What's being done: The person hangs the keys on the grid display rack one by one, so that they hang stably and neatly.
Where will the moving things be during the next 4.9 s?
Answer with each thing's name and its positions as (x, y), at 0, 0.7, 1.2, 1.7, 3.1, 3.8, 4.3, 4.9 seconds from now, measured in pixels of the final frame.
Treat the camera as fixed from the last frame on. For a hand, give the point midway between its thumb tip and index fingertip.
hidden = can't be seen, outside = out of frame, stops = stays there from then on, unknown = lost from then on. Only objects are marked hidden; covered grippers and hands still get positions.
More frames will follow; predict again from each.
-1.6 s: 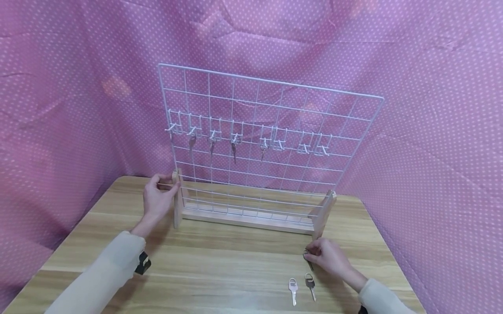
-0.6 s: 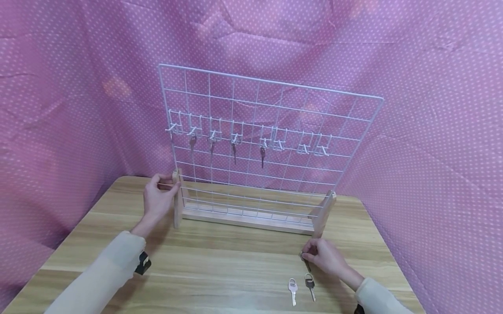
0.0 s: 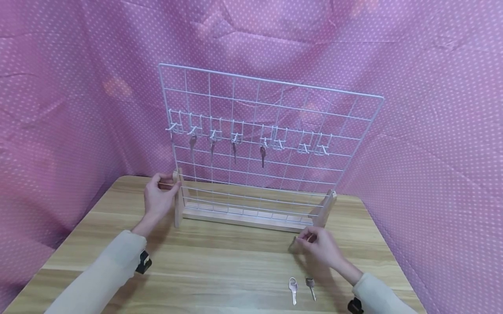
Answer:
silver key with ring: (292, 243) (276, 216) (271, 188) (273, 165) (278, 155) stops
right hand: (295, 240) (277, 211) (274, 180) (279, 157) (286, 163) (287, 217) (296, 251) (307, 273)

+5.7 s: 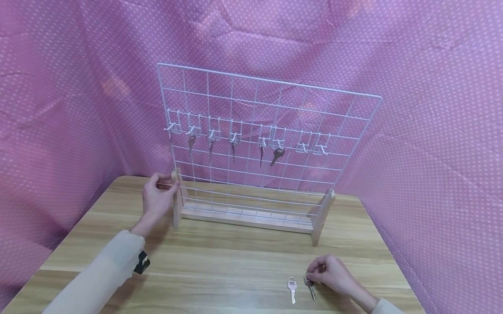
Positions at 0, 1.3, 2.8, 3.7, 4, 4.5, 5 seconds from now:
silver key with ring: (310, 286) (300, 248) (300, 174) (303, 161) stops
right hand: (304, 276) (300, 238) (305, 165) (304, 151) (304, 150) (295, 176) (293, 225)

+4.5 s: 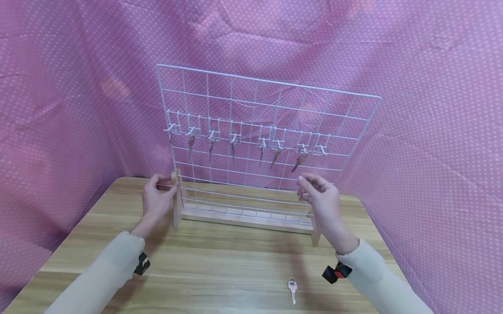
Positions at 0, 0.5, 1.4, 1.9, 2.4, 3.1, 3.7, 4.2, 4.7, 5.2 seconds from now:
silver key with ring: (292, 289) (292, 289) (292, 289) (293, 289) (292, 290) (294, 289) (290, 263) (298, 233) (311, 201) (322, 178)
right hand: (295, 177) (294, 226) (290, 278) (289, 281) (287, 282) (288, 280) (291, 260) (297, 233) (311, 198) (324, 175)

